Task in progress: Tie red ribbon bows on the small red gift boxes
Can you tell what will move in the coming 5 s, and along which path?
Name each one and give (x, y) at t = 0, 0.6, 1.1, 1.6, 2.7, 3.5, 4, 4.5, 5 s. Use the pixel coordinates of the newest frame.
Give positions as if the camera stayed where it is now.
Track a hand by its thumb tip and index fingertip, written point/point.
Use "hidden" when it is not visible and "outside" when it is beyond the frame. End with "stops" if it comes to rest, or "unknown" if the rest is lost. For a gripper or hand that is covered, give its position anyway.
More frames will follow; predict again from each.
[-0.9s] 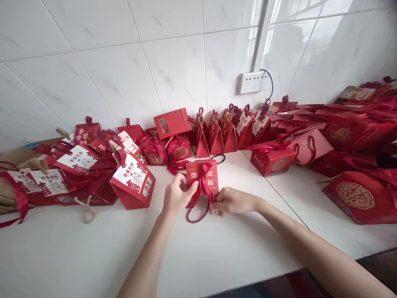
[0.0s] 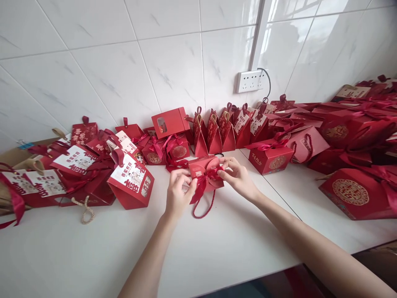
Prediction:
small red gift box with ribbon bow and cord handle: (205, 174) (201, 177) (201, 176) (200, 177) (196, 179) (196, 179) (198, 178) (202, 181) (204, 181)
left hand: (195, 180)/(190, 188) (187, 175)/(184, 182) (186, 175)/(184, 181) (186, 174)/(183, 181) (198, 178)/(184, 166) (199, 177)/(183, 167) (199, 176)/(182, 167) (206, 181)/(185, 171) (205, 184)/(188, 171)
right hand: (219, 170)/(223, 174) (214, 178)/(225, 185) (216, 177)/(226, 185) (214, 181)/(220, 182) (210, 188)/(219, 190) (216, 194)/(224, 194) (218, 194)/(227, 194) (186, 224)/(186, 223) (188, 210)/(194, 223)

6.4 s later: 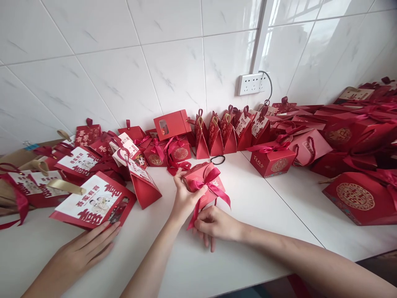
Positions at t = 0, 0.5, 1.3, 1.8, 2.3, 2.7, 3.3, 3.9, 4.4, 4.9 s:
right hand: (192, 230)/(196, 237) (200, 239)/(197, 249) (216, 178)/(217, 181) (215, 175)/(217, 181) (217, 173)/(218, 179) (216, 174)/(218, 181) (216, 179)/(217, 180) (217, 177)/(220, 181) stops

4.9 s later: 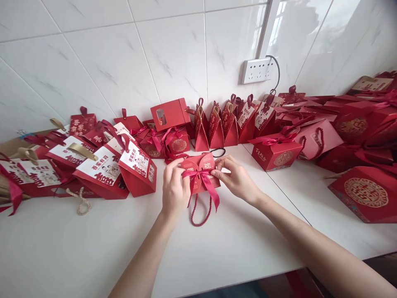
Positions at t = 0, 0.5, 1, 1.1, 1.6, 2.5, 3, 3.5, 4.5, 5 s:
small red gift box with ribbon bow and cord handle: (200, 173) (200, 172) (201, 173) (201, 173) (201, 173) (202, 173) (200, 175) (200, 175) (202, 170) (206, 165)
left hand: (184, 172)/(189, 175) (183, 172)/(184, 178) (189, 173)/(185, 184) (188, 172)/(184, 183) (185, 171)/(183, 183) (185, 171)/(183, 183) (185, 171)/(182, 184) (182, 170)/(180, 181) (194, 173)/(193, 175) (200, 182)/(194, 194)
right hand: (213, 170)/(218, 175) (212, 169)/(220, 176) (214, 170)/(220, 175) (214, 170)/(220, 175) (216, 170)/(221, 177) (214, 167)/(220, 173) (214, 167)/(219, 174) (208, 196)/(210, 153) (207, 189)/(212, 151) (210, 184)/(217, 148)

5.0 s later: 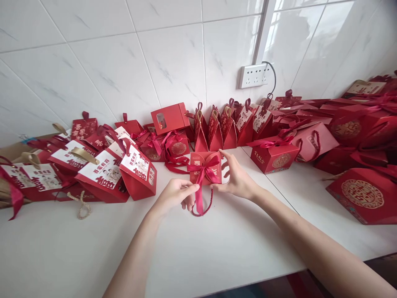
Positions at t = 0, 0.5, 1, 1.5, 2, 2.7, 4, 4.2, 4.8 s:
small red gift box with ribbon bow and cord handle: (205, 168) (204, 170) (205, 173) (206, 173) (203, 172) (199, 174) (201, 174) (199, 176) (196, 181)
left hand: (200, 185)/(194, 197) (187, 170)/(185, 177) (196, 177)/(192, 183) (199, 177)/(194, 184) (192, 172)/(187, 178) (186, 170)/(183, 177) (191, 177)/(188, 182) (204, 188)/(199, 194) (207, 194)/(201, 204)
right hand: (210, 186)/(216, 151) (210, 190)/(214, 151) (219, 162)/(220, 171) (218, 165)/(223, 173) (217, 171)/(221, 177) (215, 172)/(216, 184) (209, 193)/(211, 156) (203, 198)/(213, 158) (202, 208)/(214, 159)

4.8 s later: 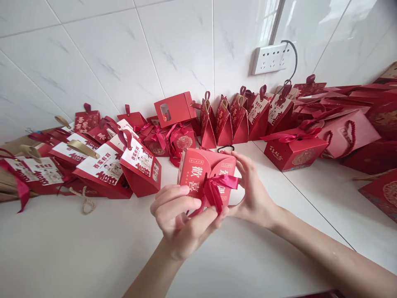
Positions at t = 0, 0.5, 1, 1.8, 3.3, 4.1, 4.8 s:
small red gift box with ribbon bow and cord handle: (207, 180) (204, 178) (218, 158) (239, 150) hidden hidden hidden
left hand: (221, 197)/(214, 209) (184, 165)/(182, 172) (175, 166)/(175, 171) (188, 167)/(189, 174) (362, 283)/(364, 268) (347, 277)/(352, 260) (345, 277)/(348, 258)
right hand: (212, 211)/(229, 153) (214, 199)/(218, 154) (234, 161)/(230, 140) (243, 180)/(268, 123) unknown

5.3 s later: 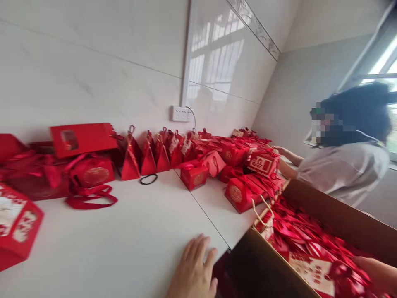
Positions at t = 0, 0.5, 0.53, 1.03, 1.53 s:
left hand: (210, 270)/(215, 251) (140, 266)/(147, 252) (126, 256)/(135, 244) (113, 232)/(123, 229) (126, 237)/(136, 238)

